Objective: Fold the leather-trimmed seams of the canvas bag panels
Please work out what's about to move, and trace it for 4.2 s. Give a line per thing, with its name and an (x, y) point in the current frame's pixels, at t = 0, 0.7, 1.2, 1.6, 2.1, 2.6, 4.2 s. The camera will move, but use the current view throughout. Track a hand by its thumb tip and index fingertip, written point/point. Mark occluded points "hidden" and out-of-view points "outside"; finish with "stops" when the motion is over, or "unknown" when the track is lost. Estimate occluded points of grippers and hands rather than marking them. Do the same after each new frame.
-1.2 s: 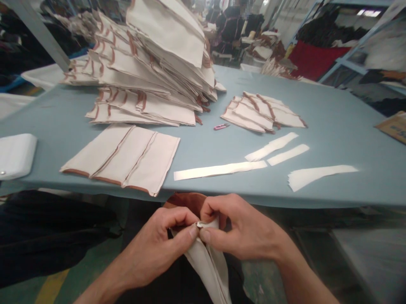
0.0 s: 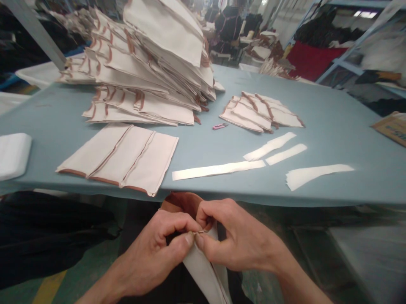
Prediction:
cream canvas bag panel with brown leather trim: (203, 252) (204, 256) (204, 255) (198, 251) (198, 253) (199, 253) (195, 259)
left hand: (193, 235)/(200, 251) (187, 238)/(185, 256) (185, 225)/(187, 238) (183, 230)/(193, 226) (185, 234)/(195, 230) (183, 238)/(192, 234) (189, 256)/(175, 252)
right hand: (200, 237)/(208, 237) (202, 242)/(203, 243) (205, 229)/(203, 233) (203, 229)/(199, 230) (196, 235)/(197, 233) (198, 237)/(197, 235) (193, 246)/(196, 243)

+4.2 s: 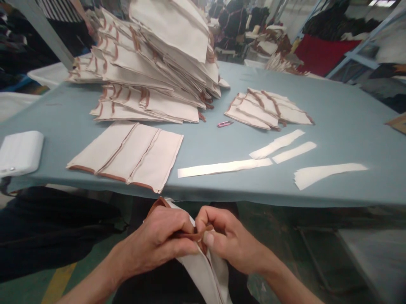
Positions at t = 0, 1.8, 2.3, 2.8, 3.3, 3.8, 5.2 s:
cream canvas bag panel with brown leather trim: (202, 255) (160, 134) outside outside stops
cream canvas bag panel with brown leather trim: (130, 155) (130, 155) (130, 155) (140, 156) (137, 154) (128, 159) (199, 192)
left hand: (197, 252)/(182, 248) outside/(42, 116) outside/(7, 116) (99, 151)/(94, 150) (96, 165)/(90, 160) (137, 187)/(148, 176) (163, 203)/(169, 177)

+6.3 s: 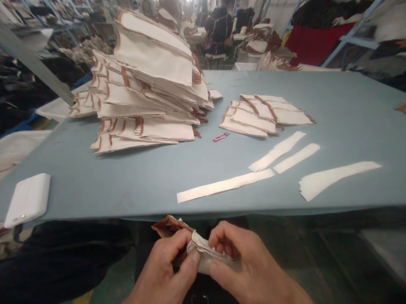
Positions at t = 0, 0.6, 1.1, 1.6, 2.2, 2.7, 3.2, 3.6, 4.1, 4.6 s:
cream canvas bag panel with brown leather trim: (204, 255) (200, 248) (202, 261) (197, 261) (191, 255) (184, 255) (181, 257) (178, 278) (181, 287) (189, 289)
left hand: (197, 246)/(197, 265) (190, 240)/(192, 252) (190, 241)/(190, 259) (189, 246)/(191, 261) (188, 230)/(186, 250) (180, 229)/(184, 249) (176, 229)/(177, 251) (172, 244)/(169, 276) (171, 260)/(154, 297) (171, 269)/(163, 292)
right hand: (208, 266)/(214, 260) (189, 239)/(201, 240) (189, 245)/(199, 249) (192, 244)/(200, 252) (193, 235)/(195, 241) (188, 236)/(192, 242) (188, 252)/(184, 247) (171, 274)/(168, 229) (170, 281)/(199, 267) (174, 282)/(199, 271)

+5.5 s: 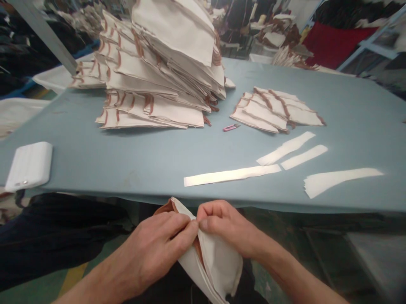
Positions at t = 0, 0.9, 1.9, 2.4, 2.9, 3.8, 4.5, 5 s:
cream canvas bag panel with brown leather trim: (206, 253) (199, 255) (220, 271) (223, 277) (221, 260) (205, 267) (199, 267) (201, 266)
left hand: (184, 235)/(203, 233) (199, 234)/(181, 249) (183, 245)/(168, 256) (202, 235)/(213, 246) (204, 224)/(201, 244) (199, 243)/(199, 259) (194, 243)/(189, 260) (193, 224)/(193, 239)
right hand: (200, 230)/(205, 233) (207, 232)/(209, 245) (242, 246)/(260, 260) (225, 234)/(232, 239) (218, 225)/(218, 227) (211, 238)/(212, 243) (215, 233)/(211, 241) (207, 230)/(205, 230)

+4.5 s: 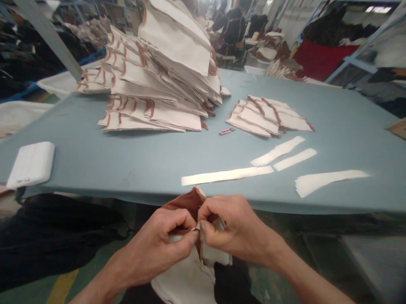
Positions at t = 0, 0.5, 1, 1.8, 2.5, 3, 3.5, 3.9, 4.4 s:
cream canvas bag panel with brown leather trim: (193, 253) (195, 252) (197, 248) (193, 250) (195, 249) (201, 244) (229, 246) (221, 240) (211, 226)
left hand: (189, 232)/(185, 248) (189, 216)/(189, 229) (191, 218)/(198, 223) (189, 225)/(192, 237) (200, 220)/(187, 236) (182, 213)/(173, 237) (213, 215)/(216, 223) (201, 215)/(208, 228) (200, 218)/(205, 229)
right hand: (209, 222)/(205, 229) (202, 221)/(200, 220) (206, 220)/(207, 224) (211, 228)/(212, 234) (211, 223)/(213, 230) (234, 210)/(240, 217) (226, 217)/(243, 224) (220, 219)/(226, 223) (220, 216)/(219, 220)

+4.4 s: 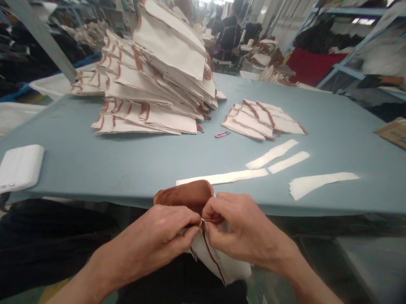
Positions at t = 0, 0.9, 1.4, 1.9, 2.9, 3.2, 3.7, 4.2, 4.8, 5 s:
cream canvas bag panel with brown leather trim: (204, 232) (205, 251) (200, 250) (198, 253) (198, 259) (201, 264) (200, 261) (198, 258) stops
left hand: (193, 224)/(198, 235) (185, 223)/(187, 237) (187, 230)/(187, 247) (180, 235)/(182, 248) (180, 236)/(176, 250) (181, 245)/(177, 261) (181, 250)/(174, 259) (181, 236)/(182, 252) unknown
right hand: (214, 221)/(212, 226) (198, 227)/(201, 233) (196, 234)/(201, 239) (193, 240)/(198, 243) (188, 242)/(200, 244) (192, 252)/(204, 250) (192, 249)/(195, 253) (199, 242)/(200, 244) (196, 243)/(195, 243) (199, 247)/(198, 249)

